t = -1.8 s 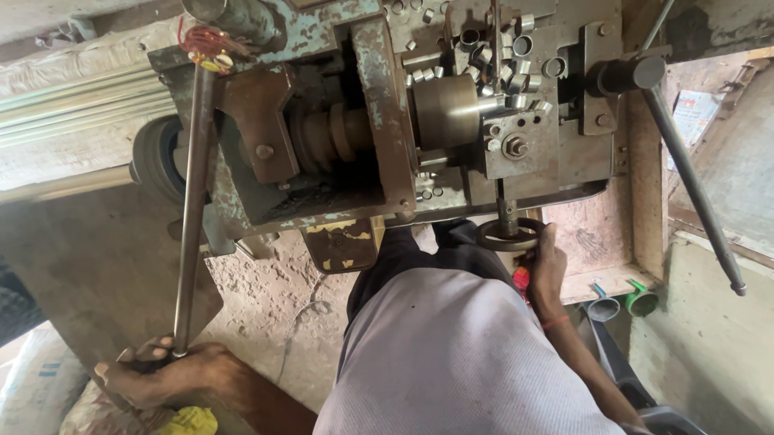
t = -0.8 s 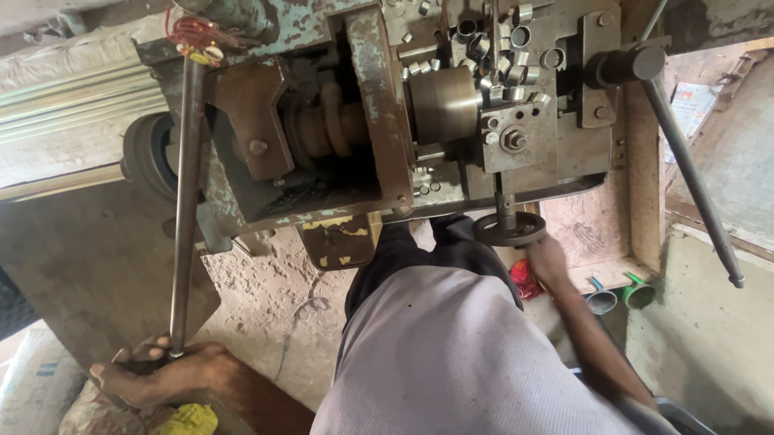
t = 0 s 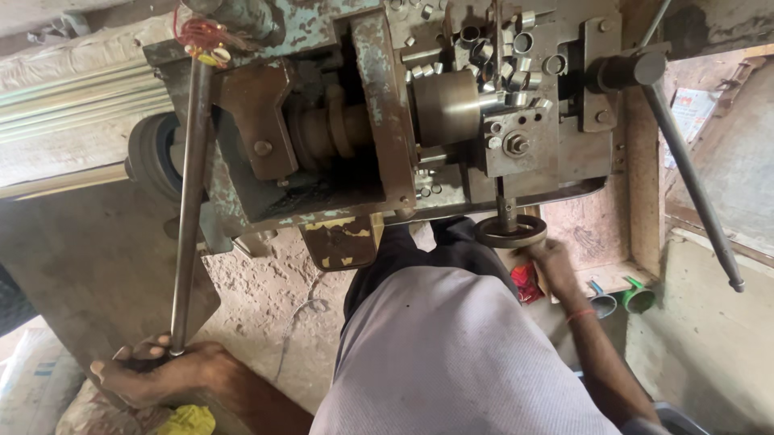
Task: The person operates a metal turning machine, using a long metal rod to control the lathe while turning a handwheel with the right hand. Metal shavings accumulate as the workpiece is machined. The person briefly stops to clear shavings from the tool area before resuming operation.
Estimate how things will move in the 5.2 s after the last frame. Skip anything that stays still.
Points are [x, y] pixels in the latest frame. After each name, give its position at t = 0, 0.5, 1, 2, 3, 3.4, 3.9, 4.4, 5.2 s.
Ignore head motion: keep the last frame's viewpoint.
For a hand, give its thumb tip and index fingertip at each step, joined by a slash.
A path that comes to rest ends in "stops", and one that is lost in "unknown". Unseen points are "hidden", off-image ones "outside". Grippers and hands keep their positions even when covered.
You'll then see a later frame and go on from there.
right hand: [514, 241]/[503, 240] [559, 219]/[523, 230] [569, 214]/[537, 250] [493, 244]/[491, 231] [563, 218]/[523, 238] [543, 225]/[518, 252] [519, 249]/[511, 254] [487, 250]/[474, 240] [563, 223]/[526, 236]

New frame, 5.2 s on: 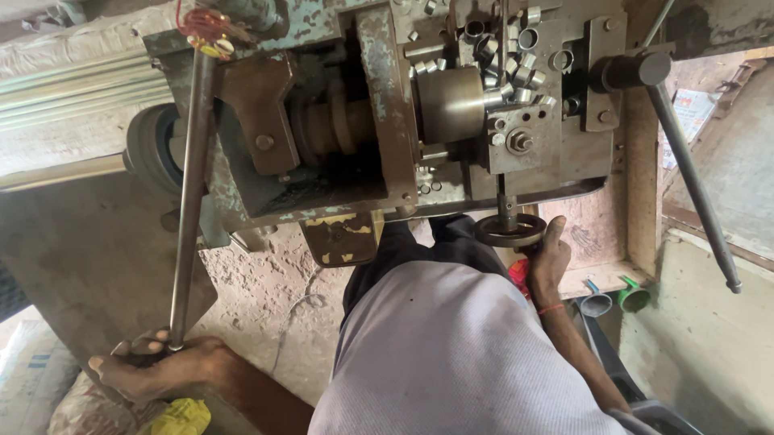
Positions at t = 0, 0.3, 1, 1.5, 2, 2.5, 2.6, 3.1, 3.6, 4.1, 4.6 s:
right hand: [563, 220]/[526, 233] [568, 217]/[532, 243] [472, 240]/[479, 236] [498, 239]/[490, 226] [511, 239]/[504, 230] [563, 220]/[526, 231] [569, 216]/[530, 231] [540, 223]/[520, 237] [512, 252]/[506, 254] [491, 245]/[485, 233] [501, 235]/[497, 238]

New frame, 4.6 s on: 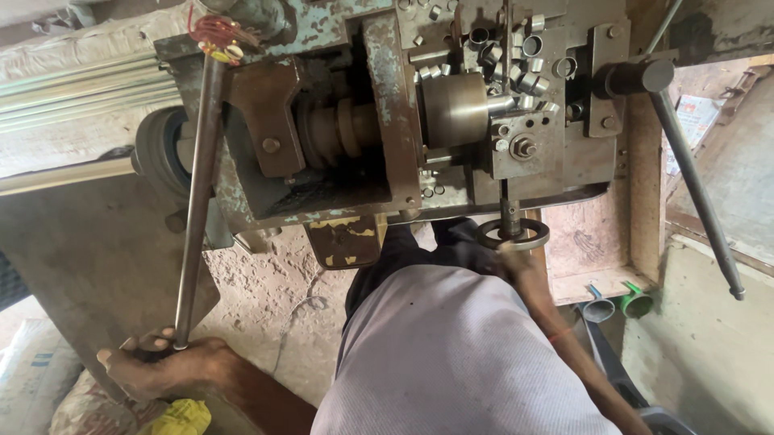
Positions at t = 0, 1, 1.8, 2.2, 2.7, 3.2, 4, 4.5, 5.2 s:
right hand: [505, 242]/[500, 245] [479, 239]/[479, 232] [492, 254]/[487, 232] [487, 244]/[488, 240] [567, 218]/[529, 244] [472, 243]/[480, 238] [484, 260]/[476, 244] [496, 243]/[496, 239] [556, 230]/[535, 262]

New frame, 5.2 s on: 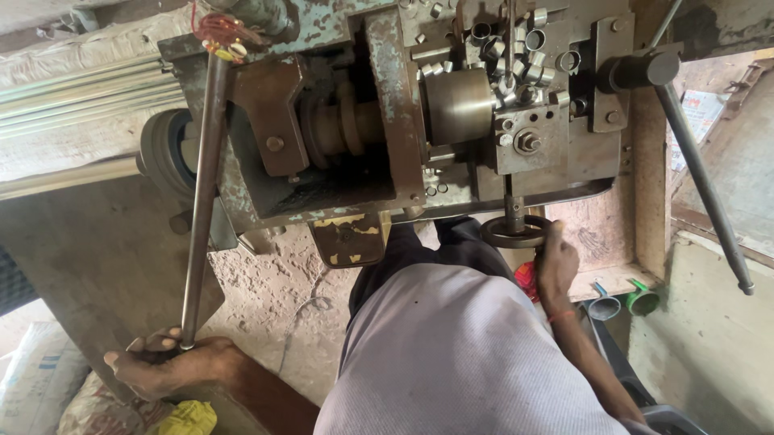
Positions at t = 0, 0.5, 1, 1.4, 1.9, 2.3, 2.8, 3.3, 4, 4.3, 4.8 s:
right hand: [558, 227]/[538, 259] [527, 247]/[518, 253] [497, 245]/[488, 231] [492, 246]/[498, 231] [567, 219]/[532, 243] [527, 229]/[520, 237] [506, 258]/[504, 257] [495, 253]/[488, 238] [569, 220]/[533, 230] [567, 216]/[532, 241] [480, 241]/[486, 237]

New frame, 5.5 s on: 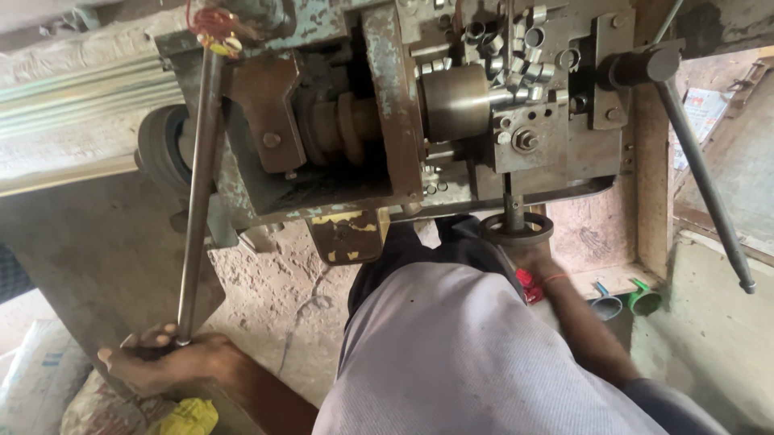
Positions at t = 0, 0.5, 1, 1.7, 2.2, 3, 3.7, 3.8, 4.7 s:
right hand: [497, 242]/[489, 231] [489, 247]/[492, 241] [567, 217]/[530, 239] [506, 231]/[503, 229] [506, 236]/[492, 224] [542, 225]/[516, 248] [558, 220]/[533, 251] [519, 232]/[515, 234] [501, 244]/[490, 231]

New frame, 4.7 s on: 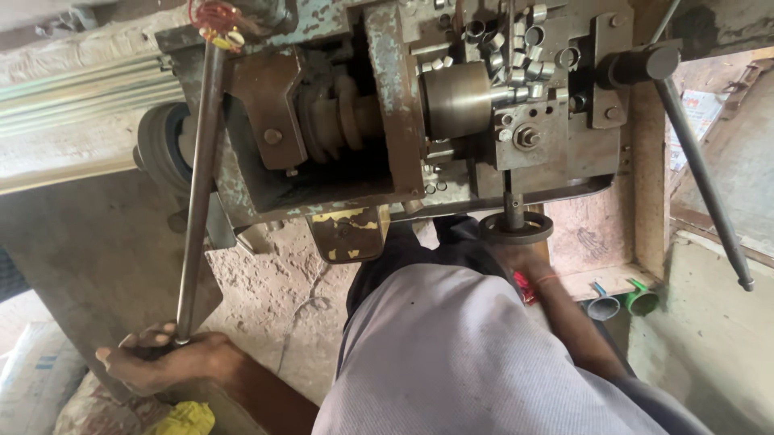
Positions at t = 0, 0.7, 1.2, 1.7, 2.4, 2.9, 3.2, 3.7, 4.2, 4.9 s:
right hand: [499, 242]/[488, 229] [553, 224]/[526, 227] [572, 212]/[537, 244] [493, 234]/[491, 227] [496, 243]/[468, 229] [488, 242]/[485, 239] [571, 215]/[530, 232] [549, 224]/[520, 229] [526, 246]/[524, 249] [504, 243]/[507, 228]

